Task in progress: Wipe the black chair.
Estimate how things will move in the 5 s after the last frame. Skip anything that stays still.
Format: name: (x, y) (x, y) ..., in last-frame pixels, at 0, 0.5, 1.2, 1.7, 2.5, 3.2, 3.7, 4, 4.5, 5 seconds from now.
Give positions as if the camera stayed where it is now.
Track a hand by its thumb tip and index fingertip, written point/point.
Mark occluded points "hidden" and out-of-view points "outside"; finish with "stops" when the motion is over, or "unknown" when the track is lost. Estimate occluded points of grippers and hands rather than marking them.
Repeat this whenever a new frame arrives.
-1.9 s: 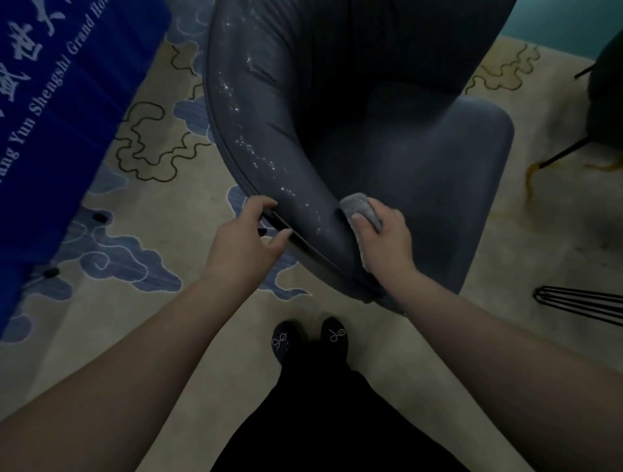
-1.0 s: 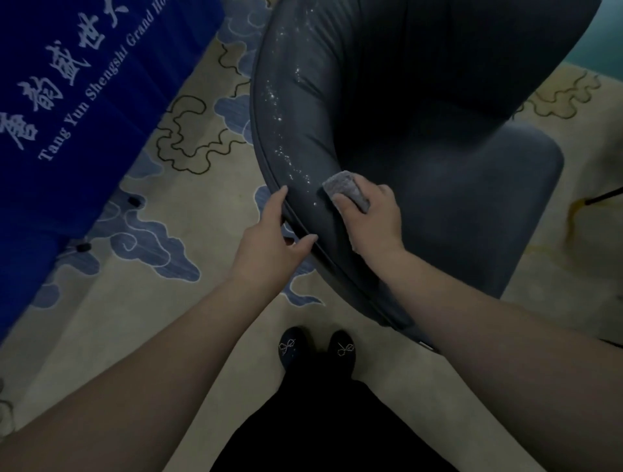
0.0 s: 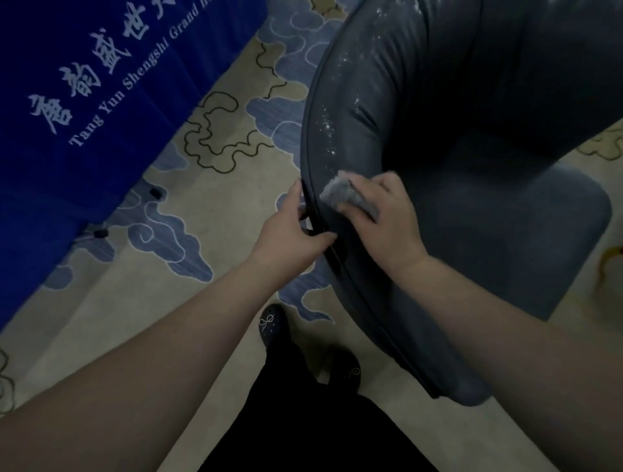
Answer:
small gray cleaning cloth: (344, 195) (322, 194) (321, 156) (323, 115) (339, 86) (357, 46) (368, 55) (383, 18) (390, 19) (403, 16)
left hand: (336, 235)/(320, 175) (329, 226)/(318, 171) (317, 187)/(296, 126) (324, 155)/(312, 109) (336, 117)/(315, 72) (344, 90)/(327, 47) (348, 75)/(335, 35) (366, 53)/(345, 16) (368, 35)/(348, 6) (368, 28)/(349, 8)
right hand: (341, 205)/(342, 171) (326, 198)/(317, 176) (326, 166)/(323, 138) (327, 124)/(324, 102) (342, 97)/(342, 73) (360, 54)/(367, 33) (367, 63)/(376, 43) (384, 31)/(395, 9) (390, 30)/(402, 6) (403, 25)/(415, 4)

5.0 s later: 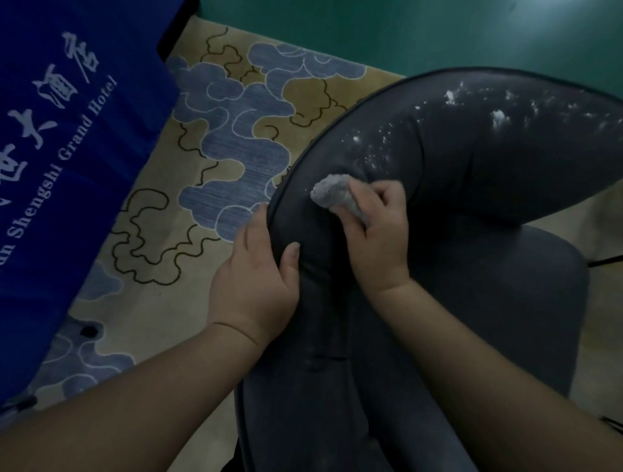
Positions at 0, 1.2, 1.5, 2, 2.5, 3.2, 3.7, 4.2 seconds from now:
small gray cleaning cloth: (335, 193) (316, 195) (295, 183) (328, 162) (376, 132) (379, 125) (418, 100) (473, 81)
left hand: (293, 237)/(262, 199) (293, 240)/(262, 201) (293, 241)/(261, 201) (297, 240)/(264, 187) (324, 172)/(312, 136) (340, 135)/(346, 113) (396, 87)/(408, 71) (420, 77)/(434, 71)
right hand: (337, 204)/(346, 176) (322, 203)/(320, 172) (301, 190)/(296, 164) (335, 171)/(340, 148) (371, 143)/(386, 115) (382, 135)/(393, 108) (422, 117)/(435, 89) (469, 89)/(487, 71)

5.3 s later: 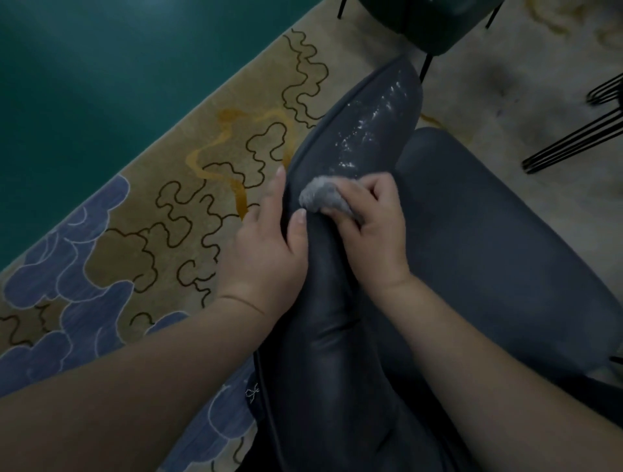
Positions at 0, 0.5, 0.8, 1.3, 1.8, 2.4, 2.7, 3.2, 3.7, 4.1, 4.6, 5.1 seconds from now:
small gray cleaning cloth: (324, 196) (331, 140) (329, 181) (330, 157) (330, 127) (330, 135) (394, 75) (334, 123) (337, 107) (340, 110) (375, 90) (404, 111)
left hand: (300, 211)/(281, 163) (314, 217)/(289, 162) (317, 221)/(291, 162) (317, 219)/(276, 166) (318, 221)/(268, 176) (324, 221)/(298, 161) stops
right hand: (325, 201)/(327, 177) (335, 150)/(337, 127) (329, 191)/(332, 163) (335, 164)/(334, 140) (329, 138)/(323, 111) (331, 144)/(327, 113) (387, 79)/(398, 58) (333, 129)/(332, 107) (338, 110)/(335, 92) (342, 116)/(342, 93) (370, 98)/(376, 76) (396, 116)/(398, 115)

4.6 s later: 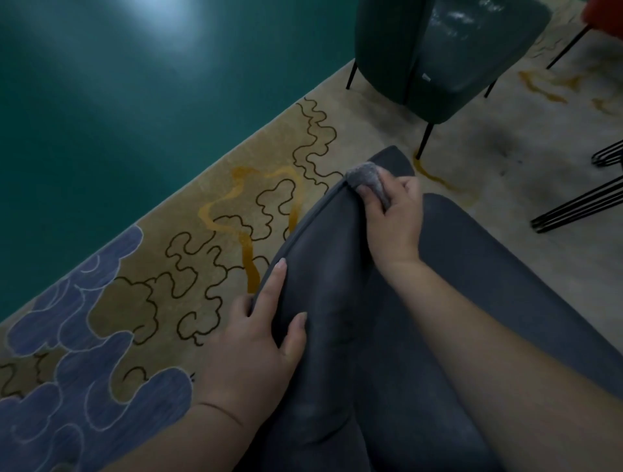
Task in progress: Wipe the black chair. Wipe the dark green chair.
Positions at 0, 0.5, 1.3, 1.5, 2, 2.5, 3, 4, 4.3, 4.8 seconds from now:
small gray cleaning cloth: (367, 180) (397, 198) (357, 246) (337, 324) (376, 377) (252, 220) (255, 101) outside outside outside
left hand: (305, 320)/(279, 257) (303, 320)/(280, 262) (296, 313)/(278, 258) (295, 312)/(278, 259) (272, 319)/(260, 266) (33, 234)/(77, 188) (82, 96)/(113, 76) outside outside outside
right hand: (362, 188)/(367, 168) (388, 203)/(391, 199) (352, 260)/(362, 236) (332, 338)/(342, 310) (369, 391)/(368, 357) (240, 227)/(255, 201) (240, 96)/(262, 104) outside outside outside

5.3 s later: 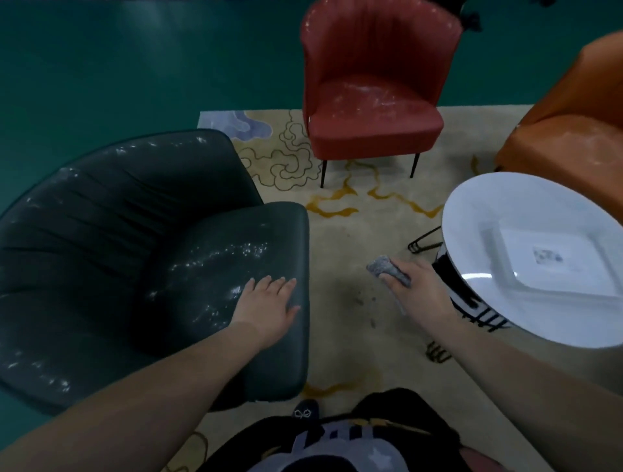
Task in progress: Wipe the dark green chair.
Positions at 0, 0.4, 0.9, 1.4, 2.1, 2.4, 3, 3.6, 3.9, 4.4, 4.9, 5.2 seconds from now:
small gray cleaning cloth: (387, 271) (339, 198) (242, 210) (200, 247) (204, 304) (194, 341) (233, 336) (229, 323) (252, 327) (257, 313) (252, 305) (271, 310)
left hand: (298, 302)/(293, 273) (280, 253)/(262, 239) (216, 290)/(190, 293) (207, 325)/(185, 336) (245, 339)/(233, 356) (249, 351)/(239, 365) (255, 348)/(241, 362) (264, 341)/(245, 360) (266, 341)/(247, 360) (269, 336)/(250, 355) (275, 328)/(255, 347) (278, 325)/(256, 344)
right hand: (381, 273)/(387, 258) (338, 200)/(334, 195) (243, 214)/(234, 208) (203, 248)/(194, 247) (203, 304)/(191, 309) (197, 337)/(182, 344) (246, 337)/(238, 330) (235, 324)/(236, 324) (261, 329)/(254, 320) (263, 314)/(260, 314) (252, 308)/(250, 307) (274, 314)/(270, 306)

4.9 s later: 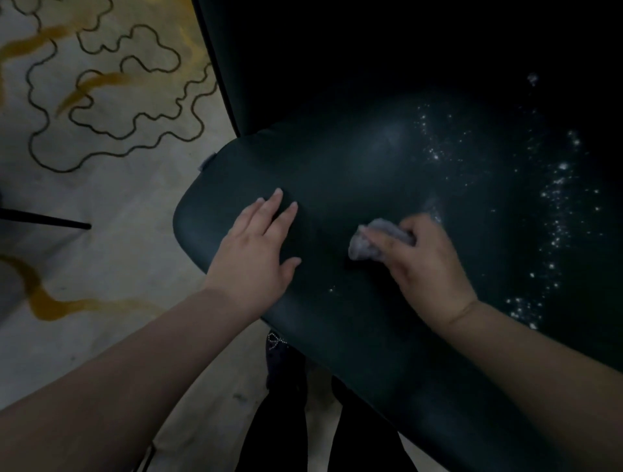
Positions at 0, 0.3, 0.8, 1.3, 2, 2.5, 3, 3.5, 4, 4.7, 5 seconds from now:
small gray cleaning cloth: (377, 240) (337, 272) (363, 278) (456, 211) (398, 223) (437, 213) (412, 237) (374, 220) (337, 268) (407, 232) (409, 236)
left hand: (300, 258)/(292, 198) (302, 267)/(295, 202) (299, 262)/(296, 208) (332, 241)/(328, 189) (348, 228)/(342, 178) (341, 230)/(341, 181) (335, 233)/(333, 185) (314, 247)/(313, 197) (295, 262)/(301, 211) (302, 253)/(307, 205) (338, 232)/(340, 185)
right hand: (371, 236)/(375, 237) (319, 273)/(348, 277) (343, 290)/(371, 286) (446, 224)/(445, 213) (398, 235)/(396, 203) (443, 222)/(456, 188) (406, 251)/(423, 228) (366, 237)/(377, 198) (348, 279)/(330, 249) (412, 240)/(398, 227) (422, 236)/(407, 214)

